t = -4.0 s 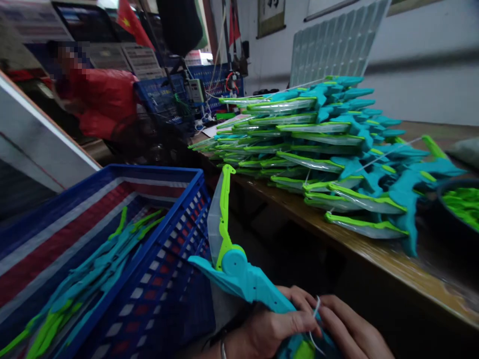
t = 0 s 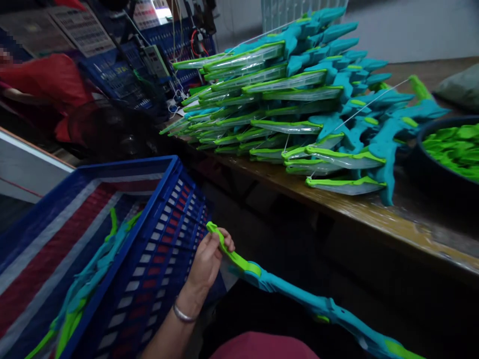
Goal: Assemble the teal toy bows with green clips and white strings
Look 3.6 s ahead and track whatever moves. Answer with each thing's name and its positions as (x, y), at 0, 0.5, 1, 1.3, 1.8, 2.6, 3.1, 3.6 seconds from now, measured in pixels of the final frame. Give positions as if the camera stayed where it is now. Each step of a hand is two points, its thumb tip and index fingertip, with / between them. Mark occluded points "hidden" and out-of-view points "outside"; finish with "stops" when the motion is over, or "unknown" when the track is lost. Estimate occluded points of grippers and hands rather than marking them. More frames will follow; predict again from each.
teal and green toy bow: (318, 305) (340, 337) (314, 322) (314, 320) (308, 322) (254, 308) (252, 305) (270, 302)
white bow string: hidden outside outside outside (298, 333) (248, 274) (346, 283) (355, 294)
left hand: (217, 229)/(226, 234) (186, 276)/(231, 302) (203, 265)/(232, 301) (209, 262)/(237, 299) (212, 246)/(234, 288) (234, 272)/(245, 248) (237, 254)/(240, 262) (233, 255)/(240, 266)

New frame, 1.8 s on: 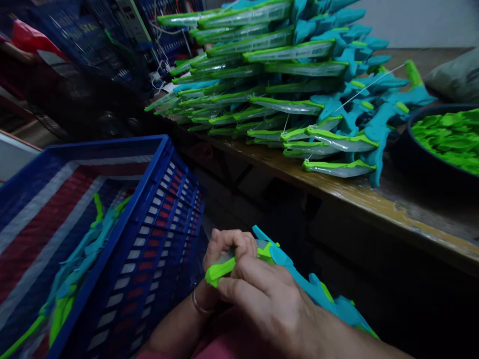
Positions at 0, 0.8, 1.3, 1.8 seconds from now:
teal and green toy bow: (308, 286) (260, 278) (256, 275) (275, 272)
white bow string: (305, 294) (262, 244) (354, 248) (357, 258)
left hand: (214, 225)/(236, 263) (238, 247)/(250, 224) (240, 230)/(243, 239) (238, 232)/(244, 242)
right hand: (227, 288)/(220, 296) (282, 246)/(263, 253) (251, 242)/(249, 251) (241, 246)/(254, 242)

